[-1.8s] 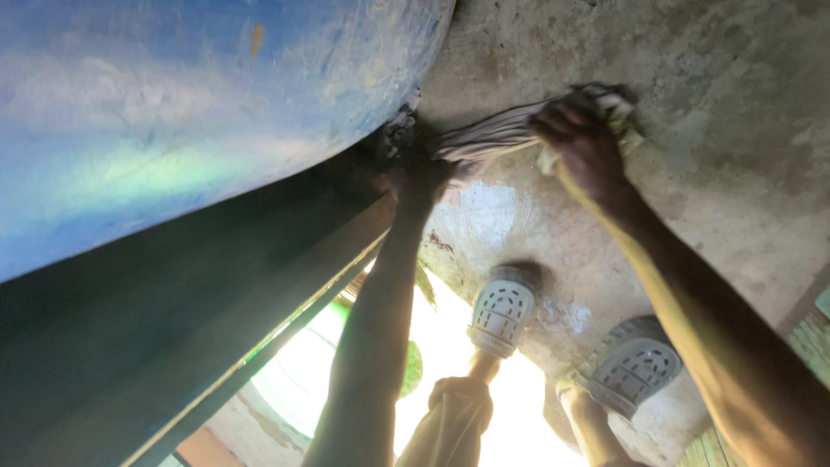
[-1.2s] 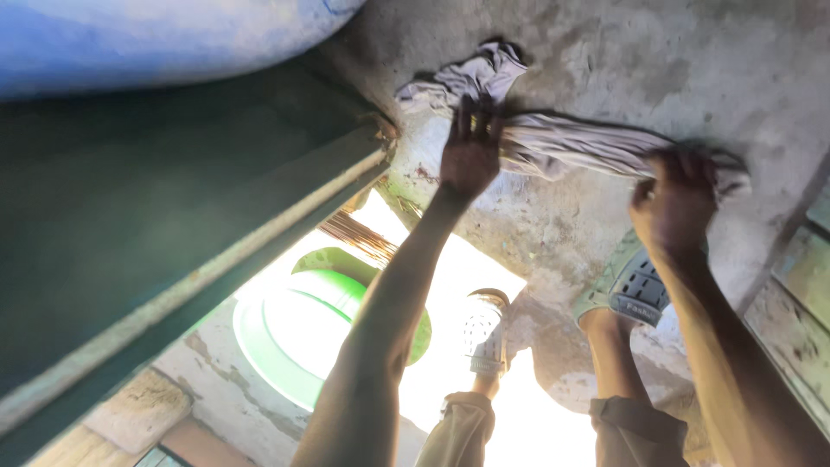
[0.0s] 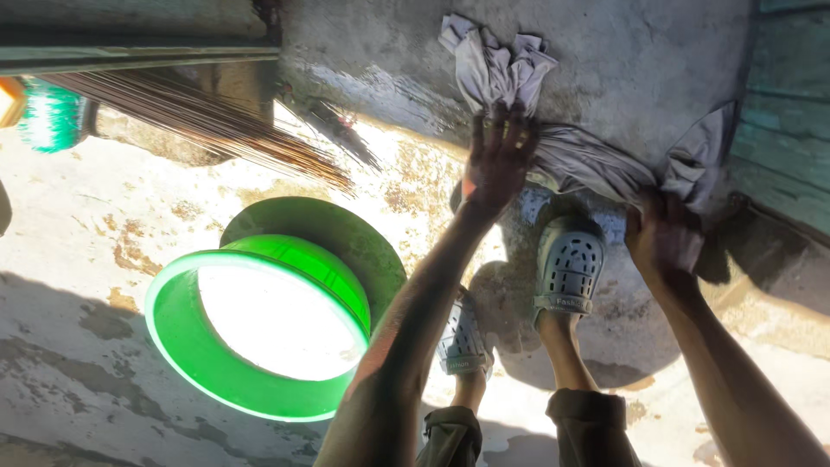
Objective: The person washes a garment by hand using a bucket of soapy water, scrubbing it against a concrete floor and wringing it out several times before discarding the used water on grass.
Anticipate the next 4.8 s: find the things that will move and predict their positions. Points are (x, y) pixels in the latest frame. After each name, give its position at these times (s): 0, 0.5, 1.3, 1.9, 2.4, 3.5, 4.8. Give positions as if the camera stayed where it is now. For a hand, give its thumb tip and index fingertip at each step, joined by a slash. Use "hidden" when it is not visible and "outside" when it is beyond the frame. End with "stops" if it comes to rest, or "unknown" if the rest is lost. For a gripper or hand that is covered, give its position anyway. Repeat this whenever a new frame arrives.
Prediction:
pale beige cloth garment: (577, 153) (495, 129) (585, 230) (443, 313) (321, 262) (319, 331) (311, 432)
left hand: (531, 145)/(532, 112) (467, 193)/(444, 165) (554, 293)/(548, 281) (336, 455)/(342, 437) (270, 365)/(257, 353) (261, 430)/(261, 418) outside
right hand: (634, 207)/(643, 197) (598, 140)/(583, 121) (641, 281)/(651, 271) (469, 364)/(466, 374) (324, 317)/(326, 314) (309, 399)/(330, 390) outside

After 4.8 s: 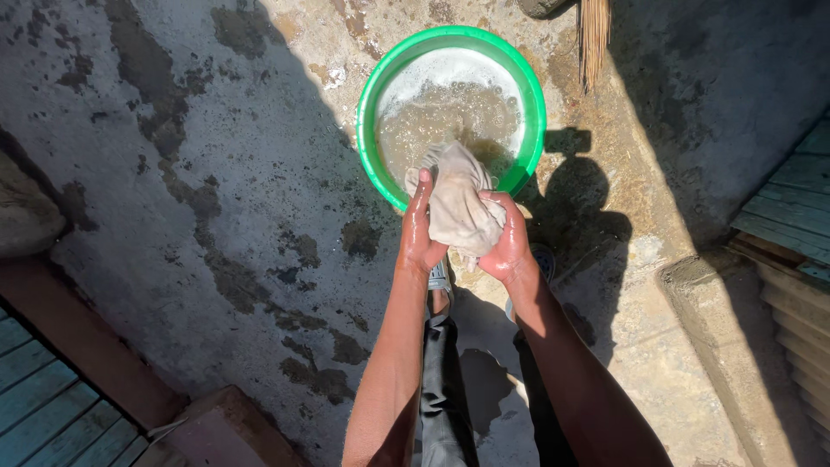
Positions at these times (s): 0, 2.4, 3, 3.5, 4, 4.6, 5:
pale beige cloth garment: (458, 201) (729, 144) (731, 104) stops
straw hand broom: (593, 36) (593, 36) (593, 36) (593, 36) outside outside outside
left hand: (423, 173)/(441, 165) (781, 38)/(789, 30) (642, 12)/(645, 9) outside outside outside unknown
right hand: (485, 196)/(463, 189) (769, 171)/(750, 181) (651, 40)/(646, 30) outside outside outside outside

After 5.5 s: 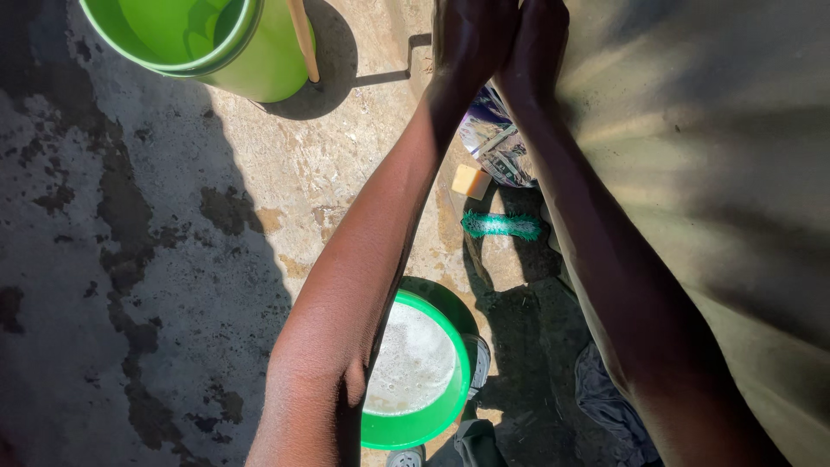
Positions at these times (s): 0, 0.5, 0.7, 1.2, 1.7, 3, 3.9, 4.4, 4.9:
pale beige cloth garment: (610, 402) (610, 402) (610, 402) (610, 402) (616, 409) (517, 323) (548, 431) (506, 436) outside
straw hand broom: (471, 148) (483, 134) (489, 127) hidden hidden hidden hidden hidden hidden
left hand: outside (513, 37)/(513, 38) (538, 260)/(552, 243) (548, 432)/(553, 417) (574, 421)/(603, 397) (492, 338)/(486, 321) (522, 431)/(537, 420) (480, 449)/(483, 429) outside
right hand: outside (532, 119)/(564, 79) (542, 281)/(557, 254) (556, 444)/(565, 426) (609, 429)/(634, 420) (540, 357)/(534, 347) (520, 462)/outside outside outside

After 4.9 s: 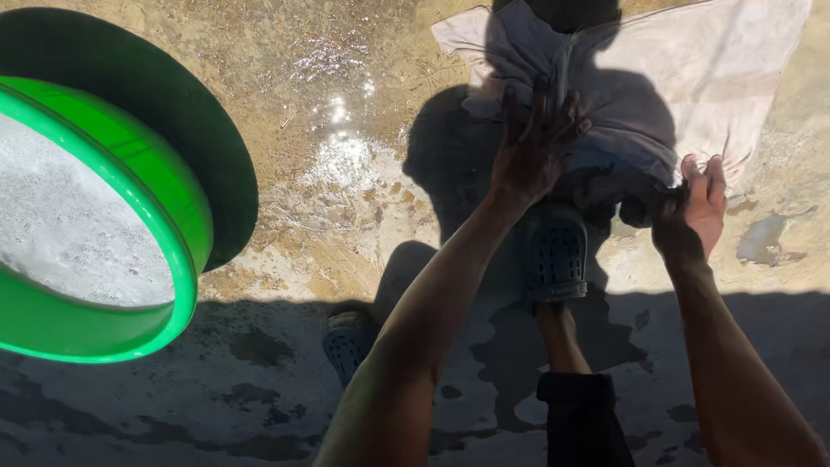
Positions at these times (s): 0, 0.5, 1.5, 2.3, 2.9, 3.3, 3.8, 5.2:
pale beige cloth garment: (635, 91) (416, 181) outside (69, 201) (86, 278) (9, 239) (104, 257) (103, 233)
green plastic basin: (71, 221) (71, 221) (71, 221) (71, 221) (71, 221) (71, 221) (71, 221) outside
left hand: (571, 158)/(585, 116) (388, 225)/(367, 200) outside (153, 265)/(128, 239) (71, 295)/(74, 305) (18, 294)/outside (64, 281)/(93, 260) outside
right hand: (672, 188)/(681, 160) (447, 229)/(467, 203) outside (170, 197)/(154, 189) (115, 256)/(155, 235) (60, 213)/(56, 179) (157, 235)/(169, 234) (28, 125)/(78, 132)

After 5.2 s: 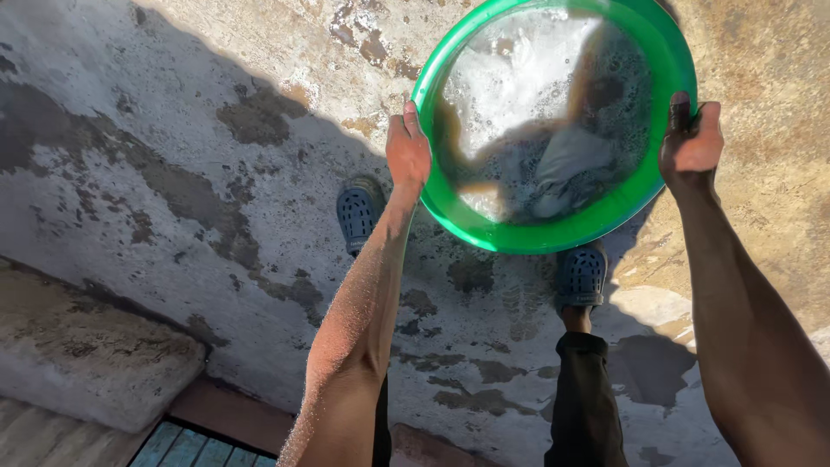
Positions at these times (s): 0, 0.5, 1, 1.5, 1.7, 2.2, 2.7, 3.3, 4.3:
pale beige cloth garment: (571, 162) (571, 162) (571, 162) (368, 107) (350, 92) (319, 116) (292, 76) (292, 109) (270, 81)
green plastic basin: (551, 119) (372, 93) (269, 43) (246, 40) stops
left hand: (410, 108)/(415, 130) (223, 105)/(244, 127) (136, 66)/(155, 85) (270, 93)/(231, 60) (229, 73)/(222, 61) (27, 171)/(48, 161) (73, 51)/(118, 44) (57, 196)/(129, 167) (52, 22)/outside
right hand: (679, 104)/(686, 123) (492, 41)/(517, 63) outside (311, 90)/(313, 74) (298, 75)/(309, 74) (198, 60)/(202, 30) (223, 178)/(243, 161) (86, 148)/(89, 141) (124, 182)/(142, 131)

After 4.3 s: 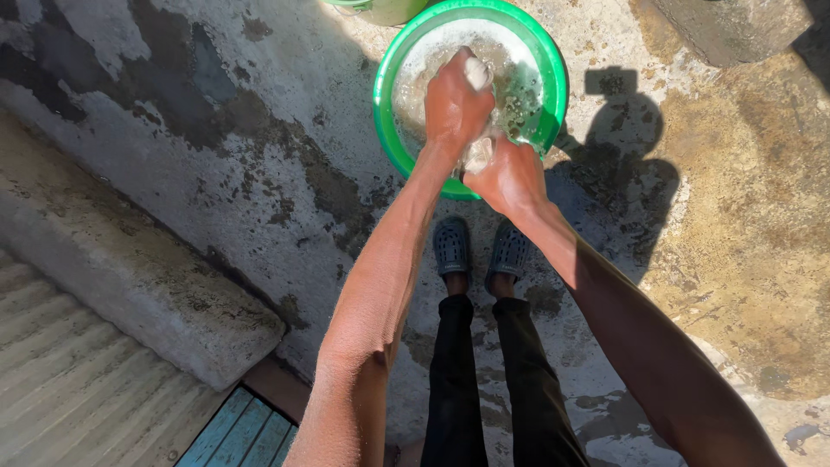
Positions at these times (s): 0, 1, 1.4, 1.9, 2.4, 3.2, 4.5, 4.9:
pale beige cloth garment: (480, 123) (638, 249) (712, 344) outside outside outside outside outside
left hand: (490, 86)/(477, 62) (649, 273)/(703, 237) (720, 375)/(777, 367) (734, 417)/(762, 406) (786, 415)/(817, 410) outside unknown
right hand: (471, 168)/(488, 143) (670, 250)/(674, 226) (710, 345)/(710, 317) outside outside outside outside outside

